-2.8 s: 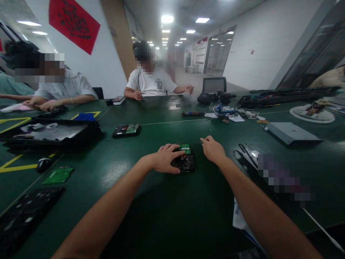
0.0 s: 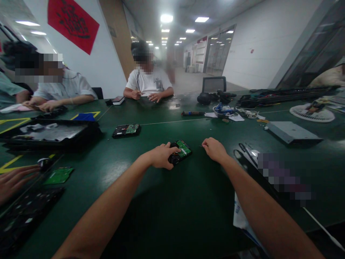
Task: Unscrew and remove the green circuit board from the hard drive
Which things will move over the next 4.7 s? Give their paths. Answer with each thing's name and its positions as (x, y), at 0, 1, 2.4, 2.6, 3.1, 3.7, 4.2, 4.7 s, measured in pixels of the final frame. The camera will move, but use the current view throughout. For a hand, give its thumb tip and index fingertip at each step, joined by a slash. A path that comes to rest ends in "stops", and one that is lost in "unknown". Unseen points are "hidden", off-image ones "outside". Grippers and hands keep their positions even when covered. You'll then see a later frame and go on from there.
yellow and black screwdriver: hidden hidden (198, 149) (196, 149) (197, 149) (209, 133) (199, 136) (199, 135)
left hand: (171, 167)/(181, 150) (171, 168)/(181, 150) (172, 165)/(182, 149) (172, 164)/(182, 148) (172, 164)/(183, 149) (176, 163)/(183, 149) stops
right hand: (204, 144)/(203, 146) (203, 145)/(201, 146) (192, 150)/(192, 150) (190, 151)/(190, 151) (191, 150)/(190, 151) (206, 135)/(204, 126) (197, 142)/(198, 126) (196, 141)/(200, 125)

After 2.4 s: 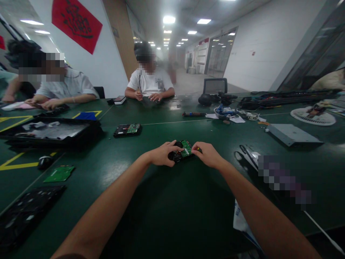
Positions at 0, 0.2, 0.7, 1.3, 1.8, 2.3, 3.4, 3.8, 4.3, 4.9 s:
yellow and black screwdriver: (198, 150) (197, 150) (198, 150) (210, 134) (200, 137) (200, 136) (196, 135) (197, 135) (198, 137) (199, 135)
right hand: (193, 150)/(192, 151) (191, 151)/(190, 152) (192, 150)/(190, 151) (207, 136)/(206, 126) (198, 143)/(199, 127) (197, 142)/(201, 126) (194, 142)/(196, 126) (196, 141)/(198, 126) (195, 141)/(198, 127) (197, 140)/(201, 127)

